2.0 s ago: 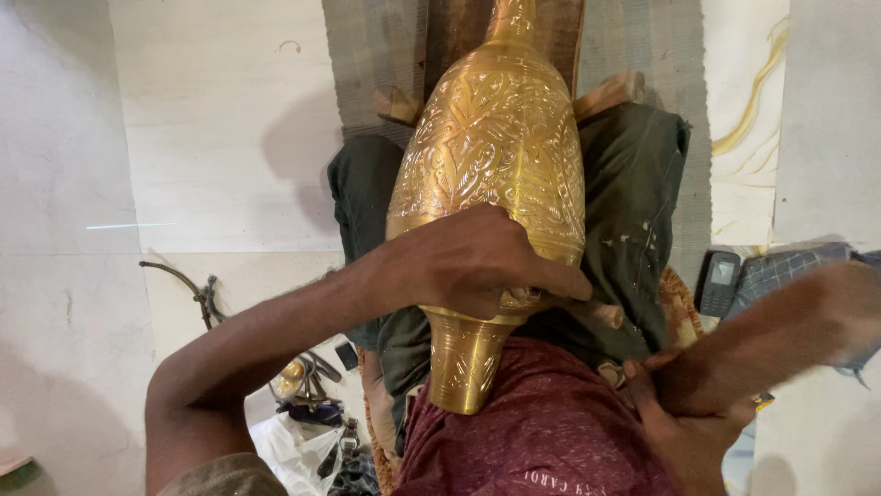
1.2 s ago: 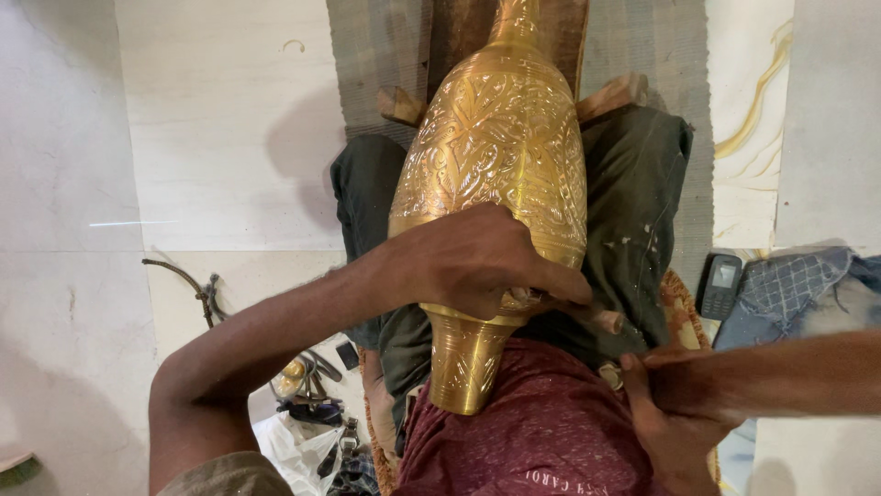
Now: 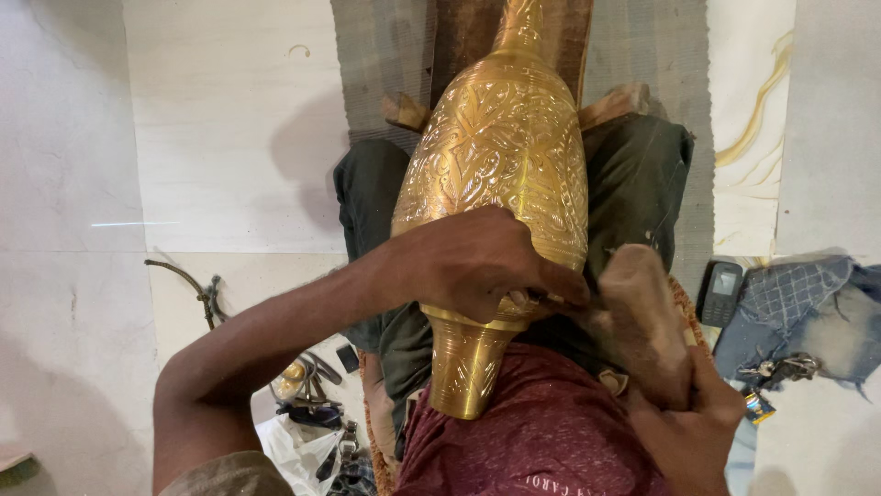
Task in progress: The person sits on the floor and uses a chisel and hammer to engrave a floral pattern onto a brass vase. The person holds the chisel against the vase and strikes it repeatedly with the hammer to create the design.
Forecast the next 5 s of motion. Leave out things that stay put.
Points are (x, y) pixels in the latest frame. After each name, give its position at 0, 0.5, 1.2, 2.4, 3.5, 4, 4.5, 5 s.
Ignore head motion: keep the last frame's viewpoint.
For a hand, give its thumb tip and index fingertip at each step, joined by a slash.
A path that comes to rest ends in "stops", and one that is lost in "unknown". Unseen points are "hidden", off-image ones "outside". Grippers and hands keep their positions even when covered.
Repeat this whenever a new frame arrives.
metal chisel: (567, 310) (574, 313) (580, 255) (571, 332) (573, 327) (573, 326) (570, 319) (570, 314)
wooden stick mallet: (647, 327) (675, 329) (681, 335) (750, 436) (685, 385) (769, 418) (768, 424) (634, 335)
left hand: (536, 306)/(594, 310) (542, 316)/(590, 305) (527, 305)/(588, 236) (522, 306)/(577, 314) (511, 314)/(576, 313) (506, 303)/(559, 307) (517, 297)/(559, 305) (525, 298)/(568, 303)
right hand: (629, 379)/(659, 350) (633, 367)/(649, 365) (630, 355)/(649, 347) (614, 357)/(646, 358) (608, 353)/(613, 362) (642, 343)/(661, 340) (640, 358)/(678, 361) (607, 365)/(628, 345)

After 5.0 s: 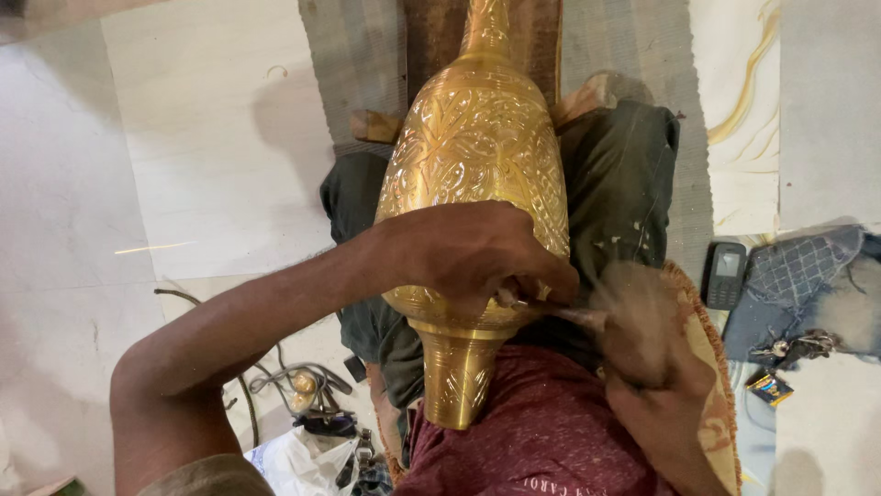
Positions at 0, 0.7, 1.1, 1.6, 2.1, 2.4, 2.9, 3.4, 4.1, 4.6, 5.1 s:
metal chisel: (562, 313) (563, 308) (557, 307) (559, 304) (558, 300) (565, 236) (559, 296) stops
wooden stick mallet: (637, 324) (639, 318) (628, 321) (638, 316) (753, 361) (660, 306) (633, 299) (734, 351) (738, 329) (640, 316) (621, 306)
left hand: (516, 299)/(559, 302) (506, 284)/(576, 299) (525, 288)/(569, 301) (496, 281)/(558, 293) (499, 293)/(557, 296) (517, 260)/(560, 229) (494, 289)/(579, 281) (506, 301)/(558, 292) (535, 313)/(580, 288) (498, 290)/(583, 290) (508, 284)/(590, 283)
right hand: (612, 357)/(632, 335) (610, 355)/(638, 325) (611, 359)/(632, 329) (600, 354)/(627, 332) (622, 339)/(635, 332) (593, 347)/(605, 341) (587, 352)/(608, 341) (617, 348)/(629, 341) (623, 347)/(640, 345) (606, 350)/(626, 343) (603, 347)/(625, 326)

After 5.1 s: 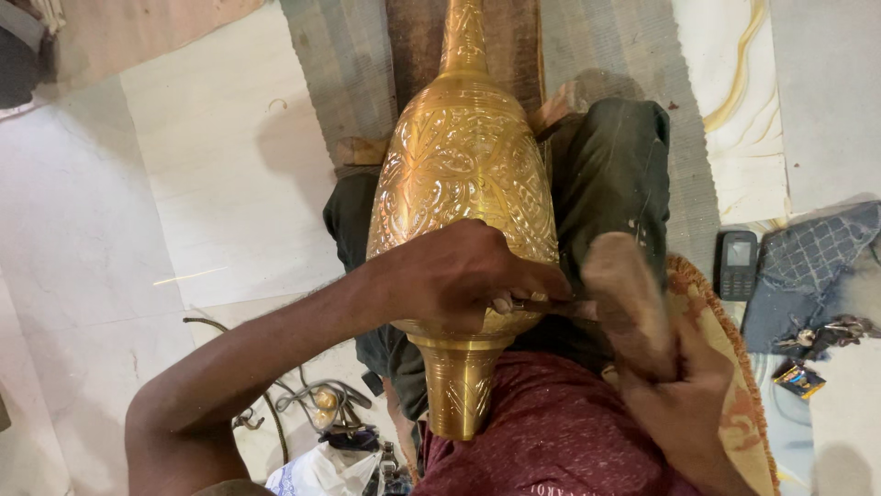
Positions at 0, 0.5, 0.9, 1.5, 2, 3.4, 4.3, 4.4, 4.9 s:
wooden stick mallet: (629, 306) (638, 306) (770, 323) (684, 297) (767, 324) (768, 329) (777, 361) (630, 315) (677, 317)
left hand: (504, 293)/(584, 287) (486, 307)/(583, 285) (474, 302)/(561, 288) (475, 297)/(558, 278) (481, 303)/(564, 277) (475, 304)/(559, 284) (490, 297)/(554, 291) (490, 305)/(548, 299) (483, 293)/(557, 288)
right hand: (614, 349)/(635, 326) (611, 346)/(635, 330) (628, 339)/(656, 332) (625, 345)/(640, 337) (631, 335)/(652, 324) (641, 332)/(660, 323) (641, 338)/(667, 333) (625, 353)/(647, 325) (629, 338)/(640, 338)

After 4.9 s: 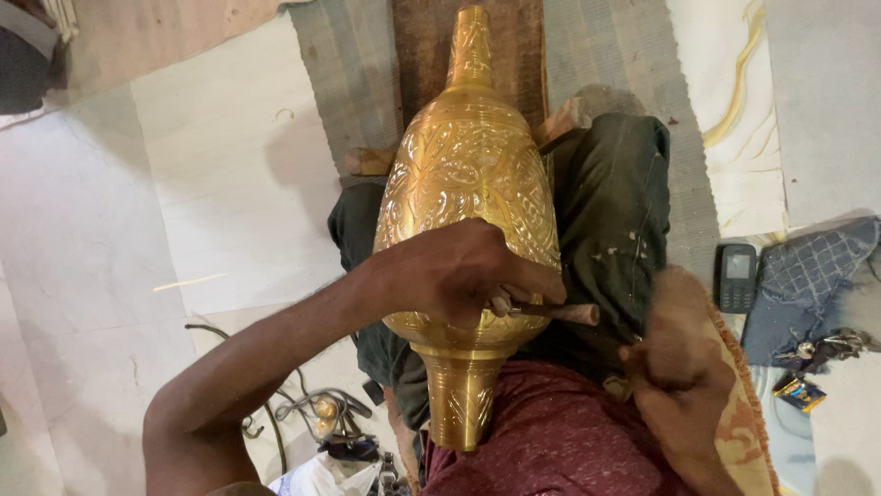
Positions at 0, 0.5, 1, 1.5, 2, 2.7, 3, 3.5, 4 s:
metal chisel: (555, 311) (557, 313) (560, 305) (561, 298) (558, 235) (570, 306) (574, 308) (576, 301) (579, 301)
wooden stick mallet: (677, 328) (758, 353) (681, 318) (753, 324) (724, 321) (646, 289) (712, 318) (659, 290) (798, 314)
left hand: (485, 303)/(559, 298) (482, 301)/(559, 295) (489, 298)/(559, 290) (496, 292)/(561, 283) (534, 280)/(568, 215) (516, 296)/(583, 295) (527, 299)/(584, 299) (518, 288)/(592, 287) (515, 295)/(585, 293)
right hand: (630, 348)/(641, 349) (640, 356)/(660, 352) (637, 348)/(650, 342) (635, 345)/(649, 342) (609, 349)/(624, 346) (604, 358)/(625, 342) (618, 358)/(634, 350) (619, 358)/(635, 345) (649, 340)/(666, 335)

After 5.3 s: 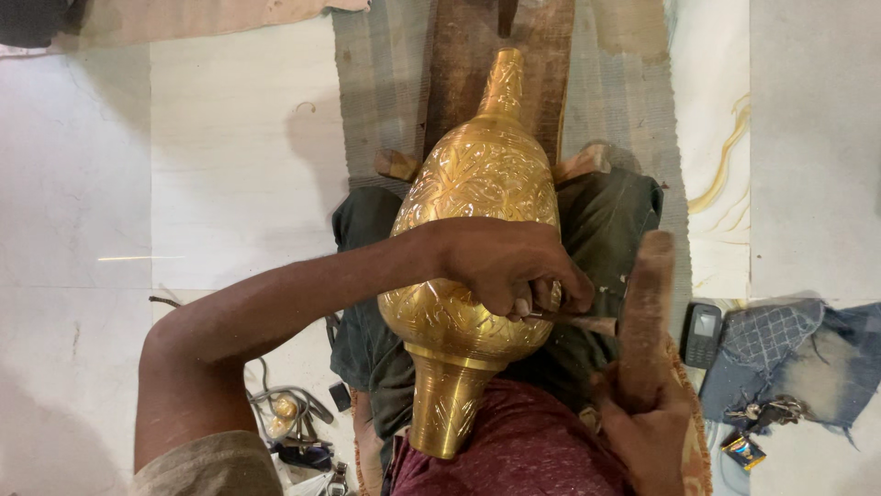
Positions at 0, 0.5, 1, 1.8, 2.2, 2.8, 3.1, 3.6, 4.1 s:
wooden stick mallet: (646, 321) (704, 334) (749, 354) (677, 345) (629, 323) (710, 339) (666, 323) (723, 343) (635, 320)

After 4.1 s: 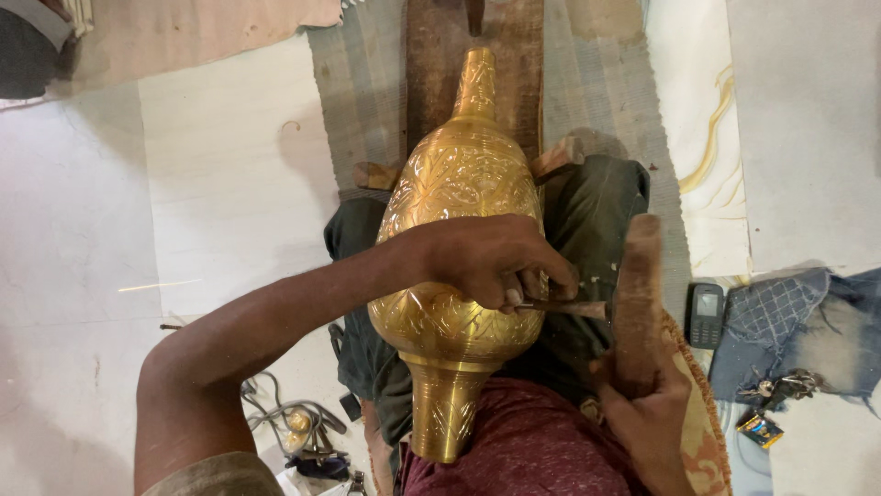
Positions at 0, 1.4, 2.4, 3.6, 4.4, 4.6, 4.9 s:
metal chisel: (564, 307) (454, 257) (555, 343) (556, 370) stops
wooden stick mallet: (636, 306) (602, 272) (684, 339) (748, 463) (734, 444) (727, 446) (744, 462)
left hand: (514, 304)/(566, 297) (479, 292)/(460, 244) (495, 342)/(557, 332) (508, 350)/(552, 362) (501, 342)/(545, 356) (504, 342)/(549, 359) (501, 339)/(541, 353)
right hand: (595, 370)/(611, 357) (578, 358)/(597, 330) (613, 371)/(633, 361) (642, 397)/(654, 402) (656, 401)/(657, 398) (633, 393)/(645, 409) (638, 399)/(649, 411)

